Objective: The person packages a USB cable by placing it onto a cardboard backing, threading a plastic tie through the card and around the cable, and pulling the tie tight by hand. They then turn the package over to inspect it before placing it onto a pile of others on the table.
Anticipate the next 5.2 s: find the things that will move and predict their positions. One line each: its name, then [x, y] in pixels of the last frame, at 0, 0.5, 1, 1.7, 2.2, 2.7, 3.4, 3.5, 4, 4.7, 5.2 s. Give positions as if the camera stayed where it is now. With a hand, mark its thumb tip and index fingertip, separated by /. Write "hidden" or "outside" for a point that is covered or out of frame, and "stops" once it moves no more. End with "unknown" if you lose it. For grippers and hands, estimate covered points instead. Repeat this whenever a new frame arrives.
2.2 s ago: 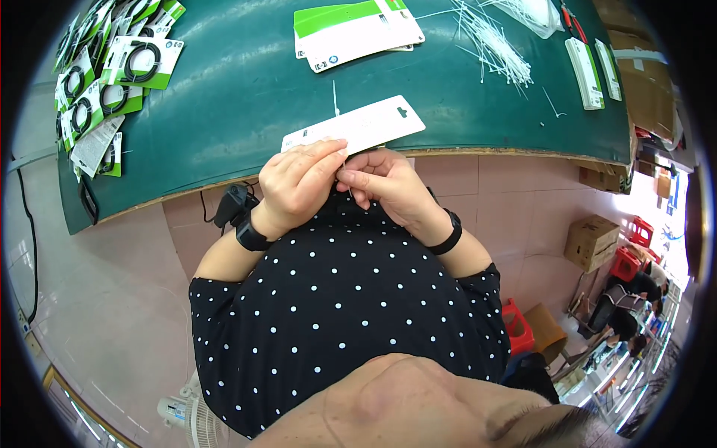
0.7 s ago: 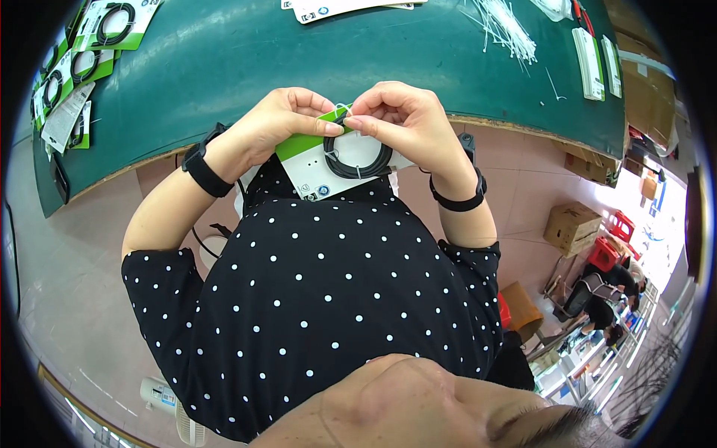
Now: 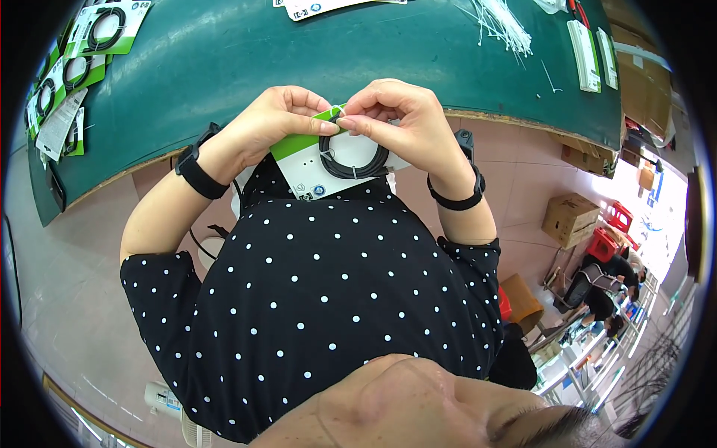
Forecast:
green and white backing card: [330, 155] [332, 152] [335, 151] [340, 152] [341, 153] [341, 152] [339, 154] [340, 154] [337, 152] [346, 136] [368, 87]
coiled black USB cable: [353, 149] [353, 144] [355, 145] [358, 146] [357, 148] [356, 149] [354, 150] [355, 150] [353, 148] [352, 137] [357, 94]
white zip tie: [339, 110] [349, 109] [347, 106] [351, 114] [347, 110] [340, 114] [337, 115] [337, 114] [338, 120] [326, 111] [300, 73]
left hand: [330, 128]/[332, 113] [332, 126]/[332, 112] [332, 126]/[332, 110] [333, 130]/[334, 113] [333, 131]/[333, 115] [331, 130]/[332, 117] [332, 127]/[332, 114] [332, 127]/[333, 114] [335, 130]/[333, 115] [325, 123]/[324, 104] [306, 84]/[309, 63]
right hand: [346, 124]/[347, 115] [352, 118]/[357, 114] [354, 117]/[360, 112] [357, 123]/[363, 117] [356, 124]/[361, 119] [351, 128]/[355, 122] [348, 130]/[353, 124] [349, 131]/[353, 124] [352, 137]/[355, 133] [377, 120]/[380, 110] [344, 100]/[353, 62]

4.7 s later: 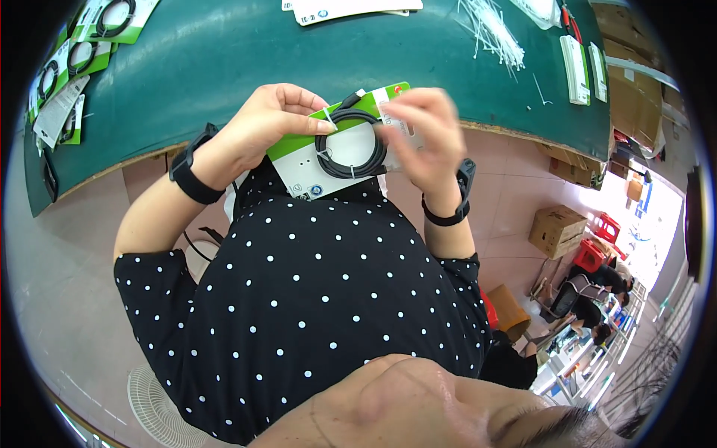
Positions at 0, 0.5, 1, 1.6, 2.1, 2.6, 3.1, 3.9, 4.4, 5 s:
green and white backing card: [345, 141] [369, 94] [371, 93] [367, 92] [366, 89] [320, 58] [327, 68] [331, 92] [330, 92] [326, 85]
coiled black USB cable: [351, 142] [359, 100] [356, 101] [350, 99] [346, 97] [321, 53] [329, 67] [329, 91] [329, 100] [326, 89]
white zip tie: [327, 115] [306, 77] [303, 74] [313, 78] [309, 78] [290, 57] [301, 71] hidden hidden [271, 68]
left hand: [325, 127]/[325, 109] [312, 87]/[315, 67] unknown
right hand: [377, 126]/[381, 116] [345, 106]/[356, 70] [357, 104]/[362, 59] [356, 105]/[357, 59] [353, 96]/[358, 49] [375, 69]/[384, 48] [315, 96]/[322, 84] [341, 77]/[343, 61] [343, 86]/[341, 75] [356, 105]/[357, 89]

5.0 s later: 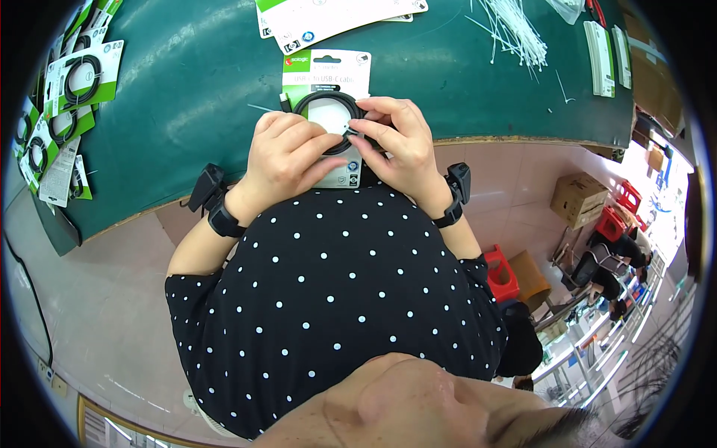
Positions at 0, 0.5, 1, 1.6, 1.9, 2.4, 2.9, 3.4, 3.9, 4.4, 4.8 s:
green and white backing card: [326, 118] [324, 120] [325, 120] [323, 121] [326, 119] [324, 120] [326, 118] [322, 125] [321, 80] [315, 84] [305, 85]
coiled black USB cable: [327, 122] [326, 125] [326, 126] [324, 129] [327, 125] [327, 130] [324, 127] [322, 140] [332, 101] [331, 113] [325, 114]
white zip tie: [263, 109] [265, 109] [266, 109] [263, 114] [266, 109] [268, 109] [270, 114] [291, 151] [296, 119] [297, 131] [295, 128]
left hand: [331, 150]/[334, 137] [335, 161]/[334, 151] [332, 163]/[335, 152] [332, 164]/[334, 152] [326, 163]/[322, 148] [323, 168]/[321, 155] [296, 152]/[284, 136] [307, 154]/[308, 139] [314, 122]/[315, 105] [317, 130]/[319, 112] [321, 135]/[328, 115]
right hand: [362, 134]/[360, 120] [361, 134]/[361, 126] [361, 130]/[361, 117] [348, 114]/[345, 104] [345, 109]/[338, 98] [334, 106]/[328, 101] [340, 104]/[332, 98] [338, 115]/[328, 108] [354, 119]/[358, 92] [359, 127]/[363, 101] [356, 130]/[360, 96]

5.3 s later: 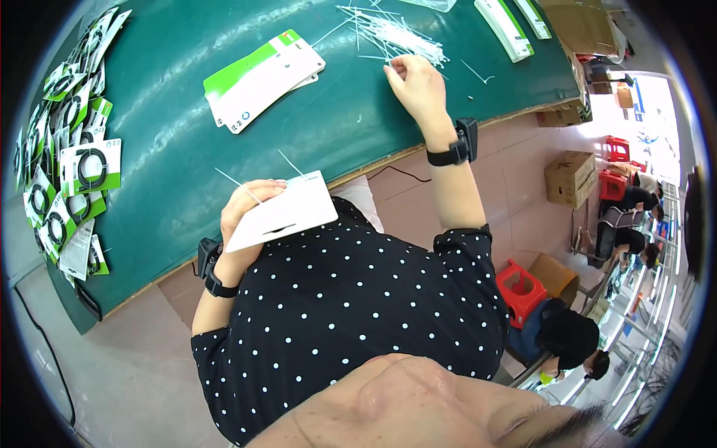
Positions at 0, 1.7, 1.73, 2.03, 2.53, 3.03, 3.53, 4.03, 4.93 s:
green and white backing card: [285, 212] [231, 187] [230, 179] [242, 169] [253, 173] [290, 293] [293, 300] [289, 293] [278, 283]
coiled black USB cable: hidden [232, 200] [230, 193] [231, 174] [249, 182] hidden hidden hidden hidden
white zip tie: [239, 186] [219, 160] [220, 154] [227, 173] [239, 202] [252, 231] [256, 248] [249, 231] [265, 220]
white zip tie: [390, 62] [295, 194] [296, 192] [305, 174] [322, 140] [334, 196] [312, 222] [309, 224] [307, 240]
left hand: [279, 207]/[279, 190] [249, 210]/[261, 194] [245, 207]/[258, 190] [241, 197]/[260, 179] [264, 198]/[285, 177] [291, 272]/[291, 255] [298, 280]/[276, 258] [295, 269]/[274, 248] [282, 253]/[277, 250]
right hand: [389, 68]/[392, 61] [310, 205]/[299, 200] [306, 207]/[295, 201] [293, 197]/[285, 191] [314, 163]/[314, 153] [334, 191]/[330, 184] [326, 214]/[317, 214] [323, 218]/[317, 217] [323, 245]/[318, 242]

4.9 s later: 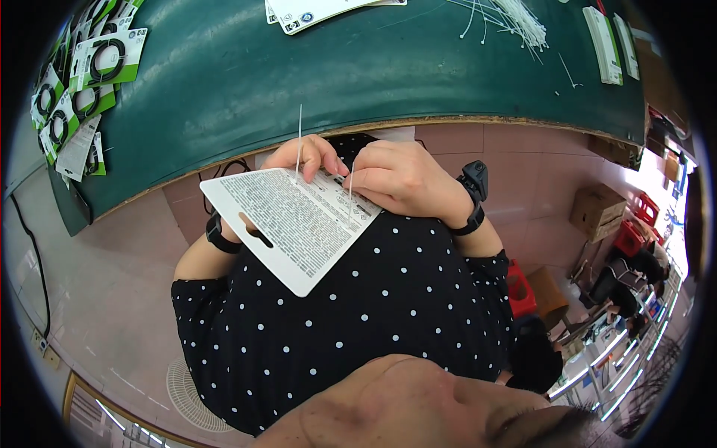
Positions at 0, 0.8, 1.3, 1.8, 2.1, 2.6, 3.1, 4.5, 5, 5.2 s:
green and white backing card: [294, 222] [311, 133] [321, 119] [321, 117] [323, 108] [325, 101] [330, 103] [267, 29] [257, 31] [280, 41]
coiled black USB cable: hidden [312, 149] [323, 136] [325, 133] [326, 124] [322, 100] [329, 102] [305, 39] [280, 37] [298, 46]
white zip tie: [299, 142] [312, 95] hidden hidden hidden hidden hidden [276, 79] [255, 73] [273, 82]
white zip tie: [342, 179] hidden hidden hidden hidden [370, 181] [378, 186] [317, 56] [291, 76] [304, 70]
left hand: [310, 188]/[304, 181] [316, 146]/[321, 150] [321, 151]/[344, 133] [323, 147]/[347, 132] [320, 141]/[339, 129] [314, 122]/[333, 112] [320, 127]/[339, 117] [307, 66]/[309, 48] [278, 61]/[290, 46] [288, 74]/[305, 57]
right hand: [358, 189]/[354, 184] [358, 178]/[360, 174] [361, 167]/[358, 160] [366, 170]/[358, 158] [368, 165]/[363, 147] [361, 168]/[357, 147] [358, 161]/[355, 134] [325, 64]/[331, 60] [312, 82]/[306, 73] [322, 66]/[313, 53]

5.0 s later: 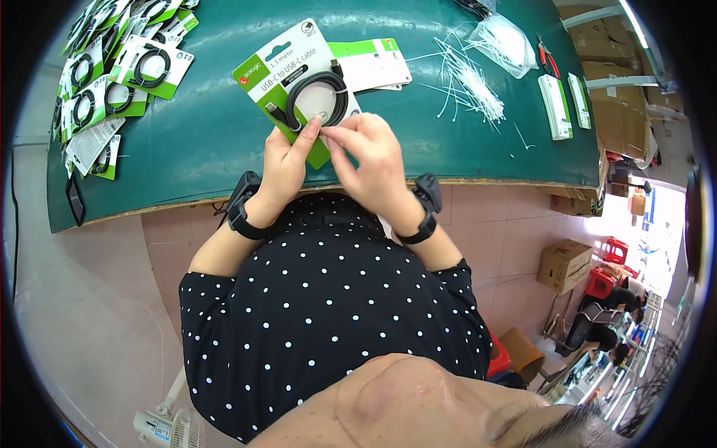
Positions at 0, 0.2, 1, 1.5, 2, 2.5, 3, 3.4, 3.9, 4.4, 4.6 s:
green and white backing card: [300, 92] [315, 104] [327, 114] [353, 184] [351, 197] [339, 199] [325, 166] [316, 136] [319, 135] [320, 140] [320, 141]
coiled black USB cable: [316, 101] [328, 111] [334, 122] hidden hidden hidden [330, 172] [326, 135] stops
white zip tie: [291, 124] [304, 135] [308, 137] [283, 156] [297, 186] [296, 182] [281, 145] [307, 155] stops
white zip tie: [322, 132] [332, 129] [335, 139] hidden hidden hidden [344, 179] [352, 160] [353, 162] [350, 153] [351, 155]
left hand: [312, 119]/[320, 110] [319, 130]/[329, 120] [324, 139]/[331, 131] [330, 172]/[336, 142] [321, 181]/[329, 158] [325, 183]/[328, 158] [327, 176]/[323, 151] [328, 155]/[333, 150] stops
right hand: [335, 140]/[333, 132] [344, 129]/[341, 118] [346, 137]/[347, 131] [372, 183]/[381, 177] [347, 183]/[340, 169] [347, 193]/[339, 173] [358, 187]/[353, 175] [363, 172]/[364, 171] [364, 170]/[363, 168] [358, 164]/[356, 159] [357, 165]/[356, 162]

